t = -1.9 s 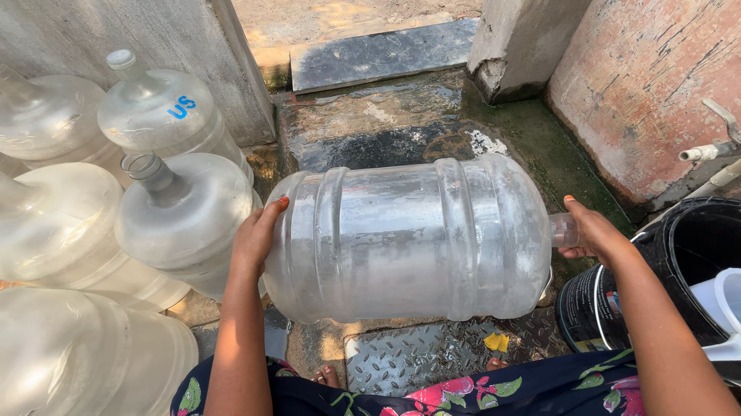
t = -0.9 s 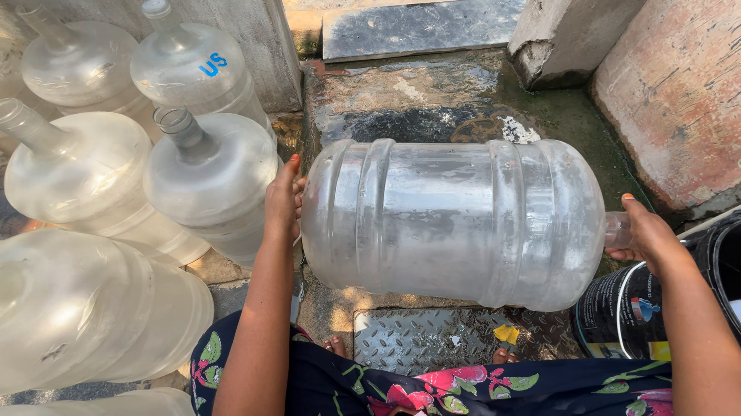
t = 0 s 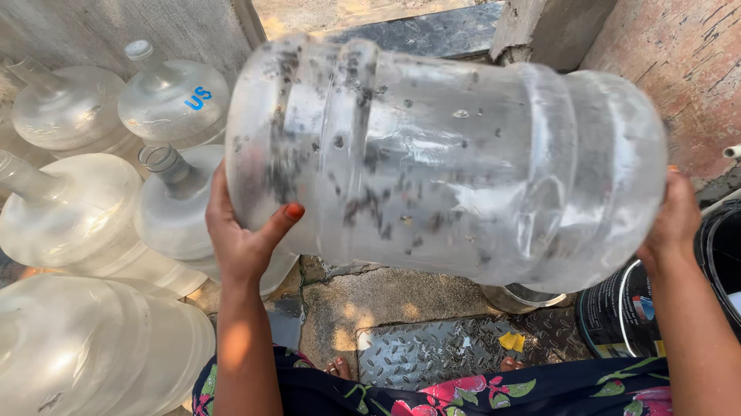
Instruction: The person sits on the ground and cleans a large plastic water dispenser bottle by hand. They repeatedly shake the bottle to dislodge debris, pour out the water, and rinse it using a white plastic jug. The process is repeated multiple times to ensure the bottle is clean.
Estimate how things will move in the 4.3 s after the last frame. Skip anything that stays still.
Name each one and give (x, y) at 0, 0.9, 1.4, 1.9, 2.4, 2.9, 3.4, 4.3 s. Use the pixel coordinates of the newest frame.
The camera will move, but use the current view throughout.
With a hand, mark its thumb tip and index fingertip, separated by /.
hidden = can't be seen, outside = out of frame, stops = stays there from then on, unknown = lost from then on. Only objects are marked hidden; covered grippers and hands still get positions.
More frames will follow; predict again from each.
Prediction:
large clear plastic water bottle: (446, 164) (437, 148) (421, 190) (443, 154) (436, 159) (418, 226) (453, 142) (474, 145)
left hand: (298, 211)/(254, 158) (278, 221)/(221, 157) (278, 215)/(255, 180) (284, 232)/(247, 172) (222, 197)/(246, 171) (296, 204)/(267, 204) (208, 225)/(206, 171) (228, 263)/(225, 173)
right hand: (659, 170)/(625, 172) (689, 165)/(632, 163) (633, 181)/(610, 193) (671, 171)/(632, 180) (683, 174)/(659, 173) (613, 185)/(582, 209) outside/(703, 175) outside/(701, 163)

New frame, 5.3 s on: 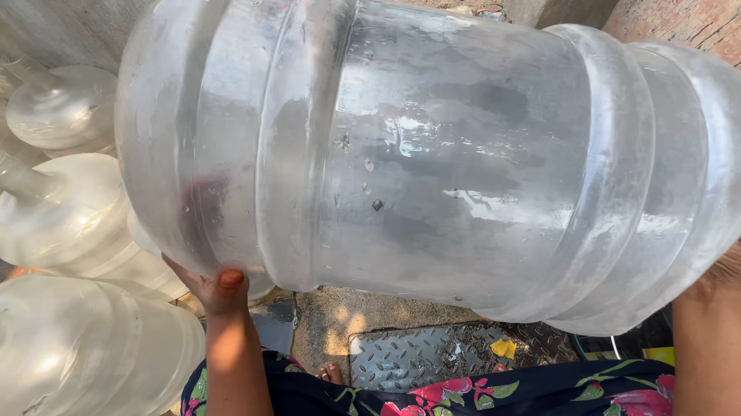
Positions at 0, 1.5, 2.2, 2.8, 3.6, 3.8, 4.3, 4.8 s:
large clear plastic water bottle: (440, 156) (423, 230) (429, 194) (402, 193) (439, 145) (444, 160) (426, 218) (434, 183)
left hand: (238, 261)/(199, 177) (304, 225)/(280, 212) (323, 213)/(272, 182) (314, 198)/(286, 182) (246, 229)/(220, 168) (285, 265)/(203, 178) (303, 218)/(282, 199) (304, 224)/(270, 175)
right hand: (739, 182)/outside (601, 203)/(580, 221) (590, 210)/(563, 219) (574, 197)/(550, 210) (694, 176)/(657, 172) (722, 167)/(670, 158) (612, 197)/(592, 209) (633, 190)/(605, 195)

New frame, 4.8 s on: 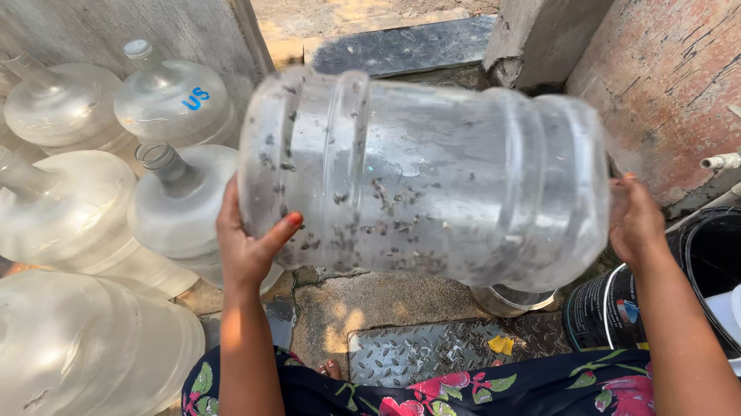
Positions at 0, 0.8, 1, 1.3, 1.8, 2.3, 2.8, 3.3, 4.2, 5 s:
large clear plastic water bottle: (426, 179) (438, 162) (416, 235) (431, 174) (420, 184) (404, 239) (404, 248) (463, 162) (427, 158) (416, 161)
left hand: (297, 222)/(262, 174) (310, 234)/(240, 171) (311, 210)/(276, 201) (265, 241)/(233, 173) (293, 221)/(258, 195) (317, 212)/(280, 223) (308, 210)/(278, 223) (289, 279)/(247, 178) (290, 262)/(227, 184) (267, 275)/(207, 206)
right hand: (621, 182)/(594, 188) (640, 169)/(604, 168) (572, 206)/(554, 225) (640, 179)/(612, 174) (607, 191)/(571, 198) (558, 201)/(541, 226) (553, 205)/(542, 227) (681, 170)/(646, 152) (632, 172)/(601, 162) (654, 167)/(607, 155)

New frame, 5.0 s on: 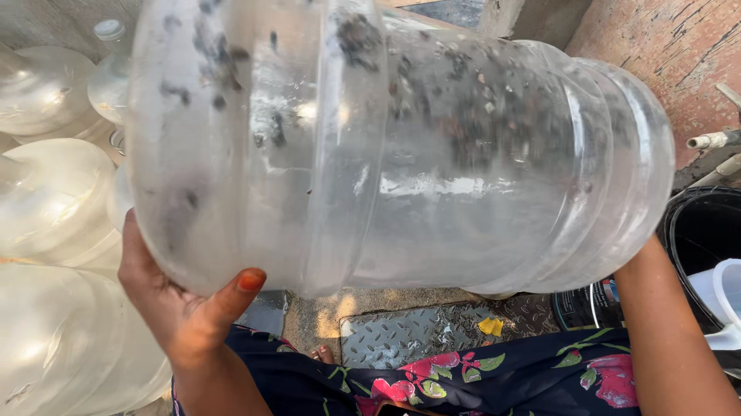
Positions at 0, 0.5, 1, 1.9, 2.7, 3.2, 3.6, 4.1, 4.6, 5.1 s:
large clear plastic water bottle: (405, 150) (410, 220) (419, 172) (417, 170) (414, 166) (406, 194) (421, 164) (419, 177) (418, 190) (438, 116)
left hand: (244, 273)/(180, 199) (286, 211)/(251, 204) (271, 212)/(240, 177) (275, 221)/(236, 171) (274, 239)/(227, 177) (272, 225)/(247, 194) (248, 245)/(190, 187) (254, 209)/(241, 176) (296, 180)/(269, 160) (236, 187)/(225, 127)
right hand: (650, 155)/(602, 143) (593, 180)/(568, 201) (633, 163)/(600, 166) (627, 174)/(592, 178) (613, 168)/(587, 161) (593, 174)/(572, 185) (652, 171)/(618, 159) (622, 174)/(610, 180) (587, 191)/(563, 205) (670, 162)/(637, 158)

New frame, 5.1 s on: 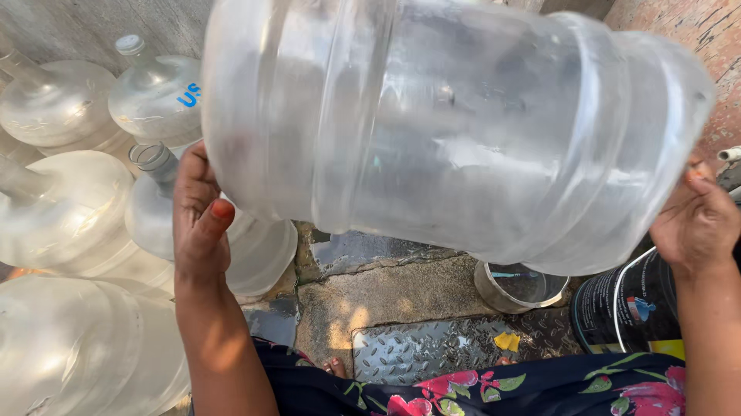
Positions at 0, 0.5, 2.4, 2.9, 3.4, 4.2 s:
large clear plastic water bottle: (452, 125) (426, 233) (472, 91) (536, 68) (594, 68) (641, 53)
left hand: (240, 206)/(230, 141) (325, 198)/(294, 197) unknown
right hand: (703, 170)/(665, 166) (588, 205)/(566, 225) (491, 191)/(474, 182) (486, 209)/(472, 199) (552, 212)/(539, 202) (565, 219)/(552, 209)

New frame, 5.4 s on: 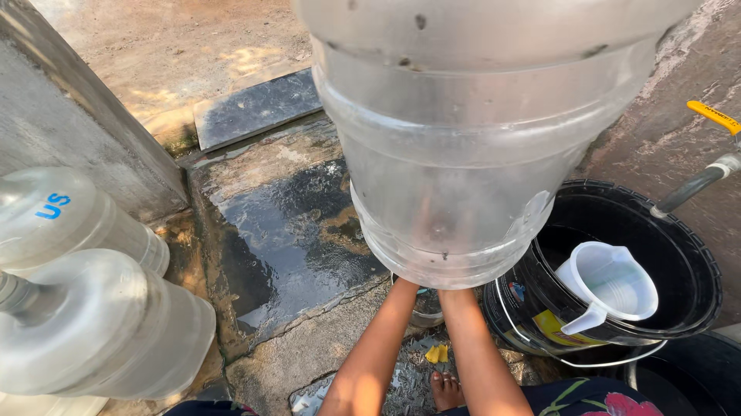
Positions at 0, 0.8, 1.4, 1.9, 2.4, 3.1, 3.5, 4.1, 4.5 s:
large clear plastic water bottle: (469, 110) (461, 129) (470, 92) (486, 114) (422, 117) (284, 220) (317, 269) (323, 260) (323, 260)
white plastic jug: (609, 282) (609, 282) (609, 282) (609, 282) (609, 282) (609, 282) (609, 282) (626, 224) (606, 260)
left hand: (451, 217)/(429, 200) (453, 214)/(434, 200) (449, 217)/(429, 203) (451, 205)/(433, 194) (458, 208)/(441, 200) (277, 170)/(309, 149) (279, 217)/(320, 191) (284, 221)/(333, 207) (288, 226)/(337, 214)
right hand: (454, 214)/(443, 204) (458, 214)/(447, 205) (455, 209)/(443, 200) (455, 208)/(444, 198) (471, 199)/(458, 189) (458, 228)/(455, 217) (448, 248)/(472, 226) (609, 266)/(620, 253) (583, 275)/(572, 260)

